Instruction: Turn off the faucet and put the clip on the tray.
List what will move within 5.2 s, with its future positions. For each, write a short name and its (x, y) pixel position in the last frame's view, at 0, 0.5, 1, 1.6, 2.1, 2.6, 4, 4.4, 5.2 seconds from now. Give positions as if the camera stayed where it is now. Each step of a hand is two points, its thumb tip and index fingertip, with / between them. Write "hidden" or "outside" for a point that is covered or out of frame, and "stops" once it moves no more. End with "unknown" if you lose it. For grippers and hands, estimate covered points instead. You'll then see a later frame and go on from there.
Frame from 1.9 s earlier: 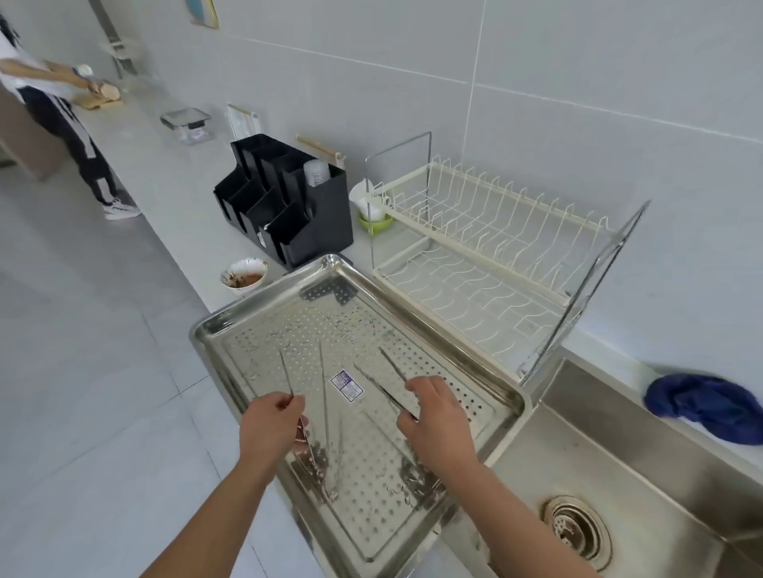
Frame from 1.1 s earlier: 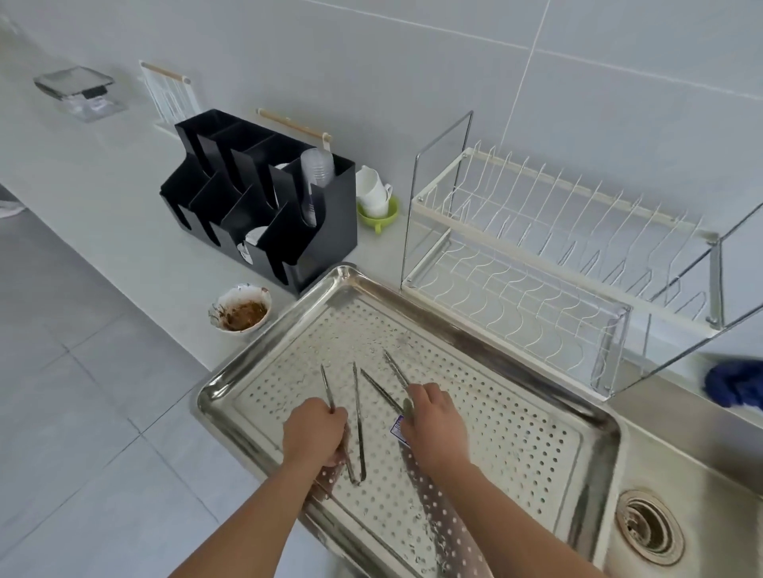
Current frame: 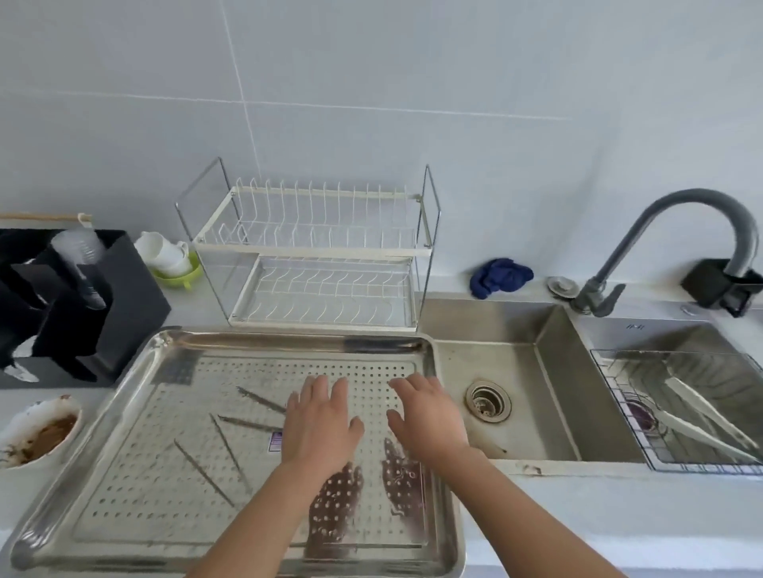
white-tipped scalloped tongs: (708, 425) (708, 425) (708, 425) (696, 419) (685, 421) (706, 406) (521, 419) (397, 432) (339, 403)
left hand: (358, 410)/(340, 373) (566, 421)/(544, 385) (661, 413)/(638, 375) (672, 416)/(638, 383) (654, 425)/(626, 395) (654, 422)/(627, 387) (472, 489)/(418, 455) (334, 534)/(273, 505) (230, 465)/(190, 452)
right hand: (393, 406)/(392, 382) (602, 432)/(598, 407) (715, 429)/(708, 407) (712, 425)/(713, 396) (710, 441)/(707, 410) (733, 431)/(727, 395) (545, 454)/(537, 406) (409, 470)/(414, 420) (332, 429)/(359, 393)

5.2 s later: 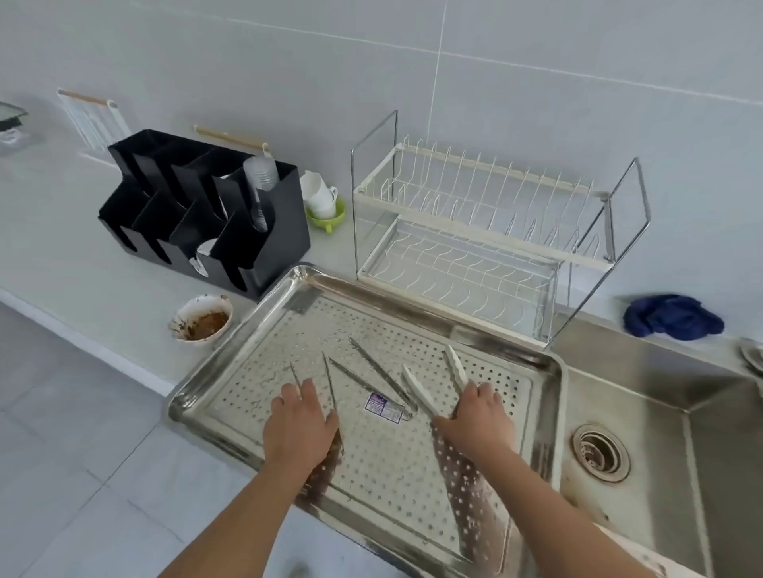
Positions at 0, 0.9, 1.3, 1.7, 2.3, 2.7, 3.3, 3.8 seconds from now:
thin metal tongs: (320, 402) (320, 387) (313, 378) (317, 383) stops
flat-armed steel tongs: (374, 380) (386, 385) (381, 390) (364, 408) stops
white-tipped scalloped tongs: (445, 391) (452, 405) stops
left hand: (335, 408)/(305, 382) (324, 397)/(308, 347) (319, 382)/(305, 352) (327, 383)/(315, 351) (329, 384)/(315, 354) (330, 386)/(314, 353) (298, 361)/(305, 342) (298, 356)/(303, 331)
right hand: (432, 414)/(467, 389) (384, 418)/(396, 397) (361, 404)/(391, 397) (338, 409)/(374, 408) (337, 408)/(374, 403) (336, 408)/(376, 400) (381, 401)/(401, 400) (439, 428)/(486, 420)

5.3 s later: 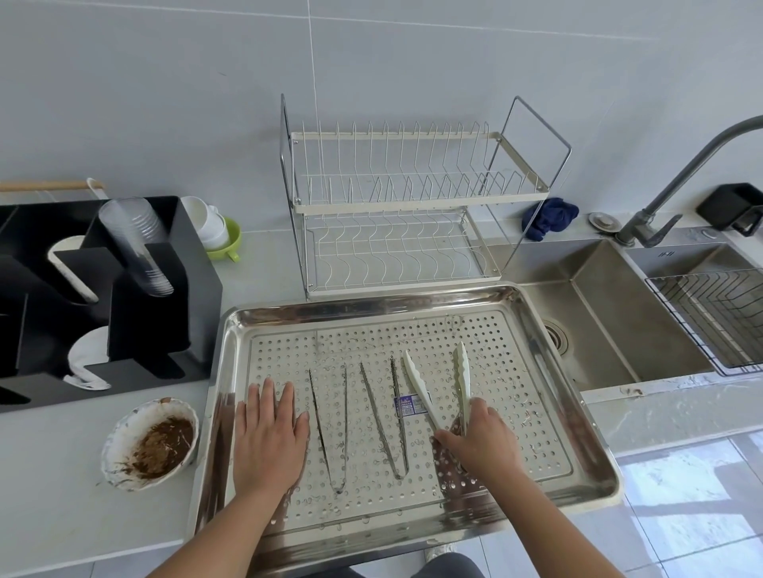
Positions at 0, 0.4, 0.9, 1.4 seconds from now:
right hand: (435, 428)/(469, 407) (434, 425)/(479, 396) (440, 417)/(476, 392) (457, 397)/(478, 380)

